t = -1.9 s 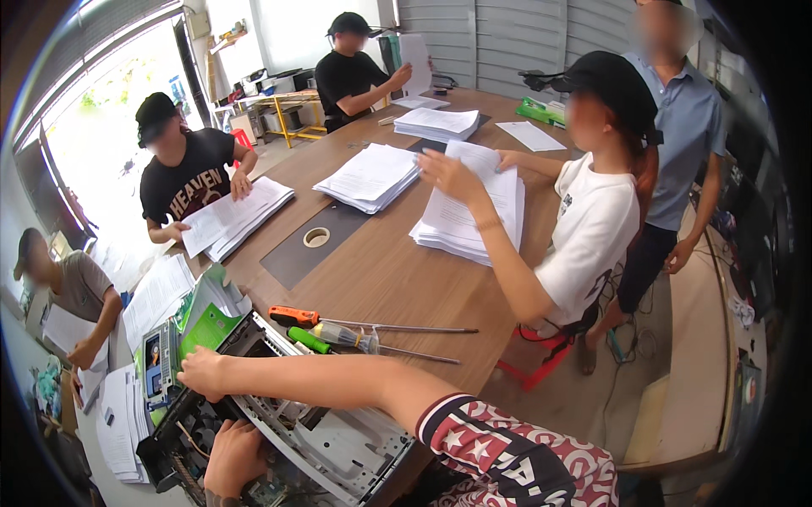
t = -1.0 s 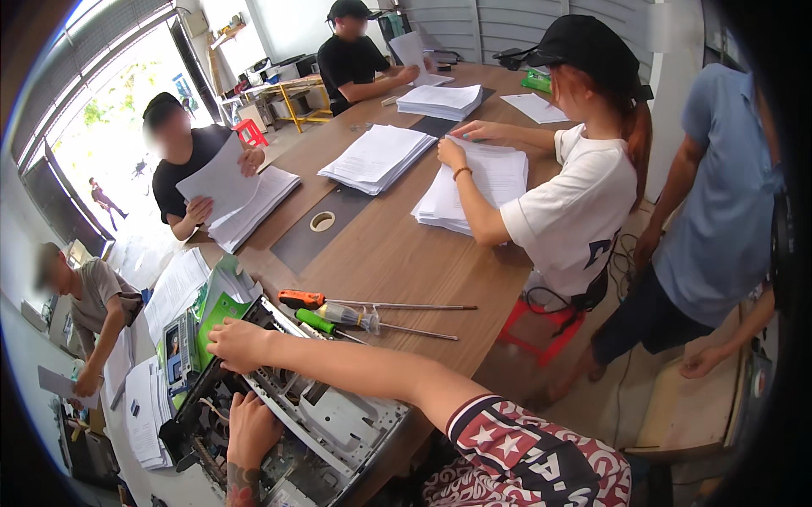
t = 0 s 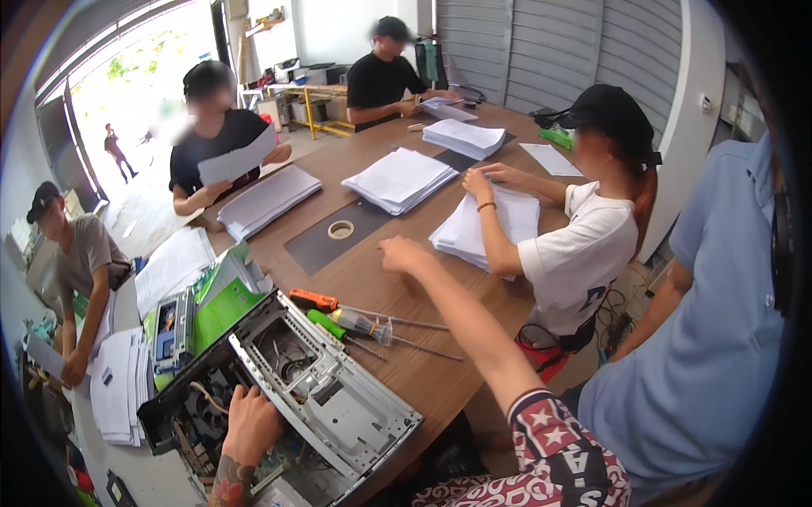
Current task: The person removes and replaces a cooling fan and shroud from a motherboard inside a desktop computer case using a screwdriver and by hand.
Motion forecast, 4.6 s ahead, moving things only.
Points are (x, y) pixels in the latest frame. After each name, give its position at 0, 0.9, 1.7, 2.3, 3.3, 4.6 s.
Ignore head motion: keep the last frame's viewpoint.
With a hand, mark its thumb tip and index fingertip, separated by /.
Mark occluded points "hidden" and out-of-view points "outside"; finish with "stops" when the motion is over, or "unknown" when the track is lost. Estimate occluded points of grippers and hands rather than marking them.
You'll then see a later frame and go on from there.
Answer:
right hand: (386, 261)/(382, 255) (246, 348)/(232, 326) (265, 340)/(238, 312) (265, 343)/(239, 317) (276, 340)/(249, 310) (254, 347)/(237, 317)

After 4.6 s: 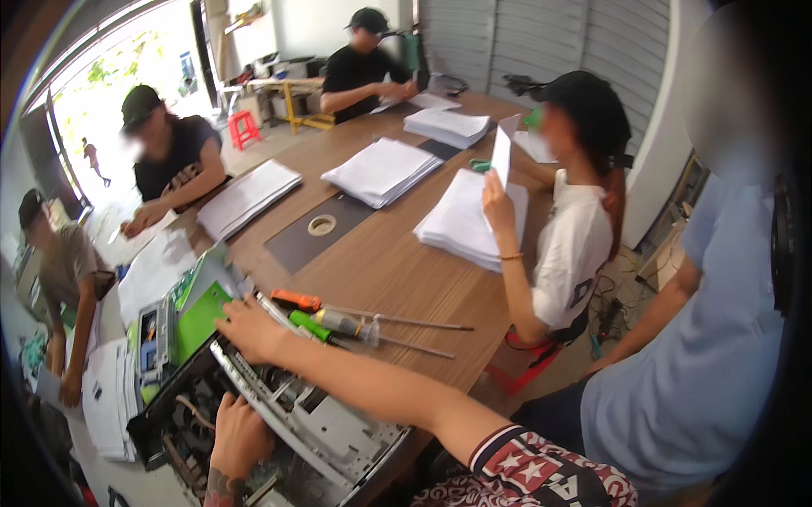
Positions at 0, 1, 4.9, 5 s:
left hand: (272, 427)/(276, 416) (287, 416)/(283, 408) (305, 384)/(296, 378) (285, 390)/(283, 393)
right hand: (245, 350)/(226, 320) (262, 323)/(242, 304) unknown

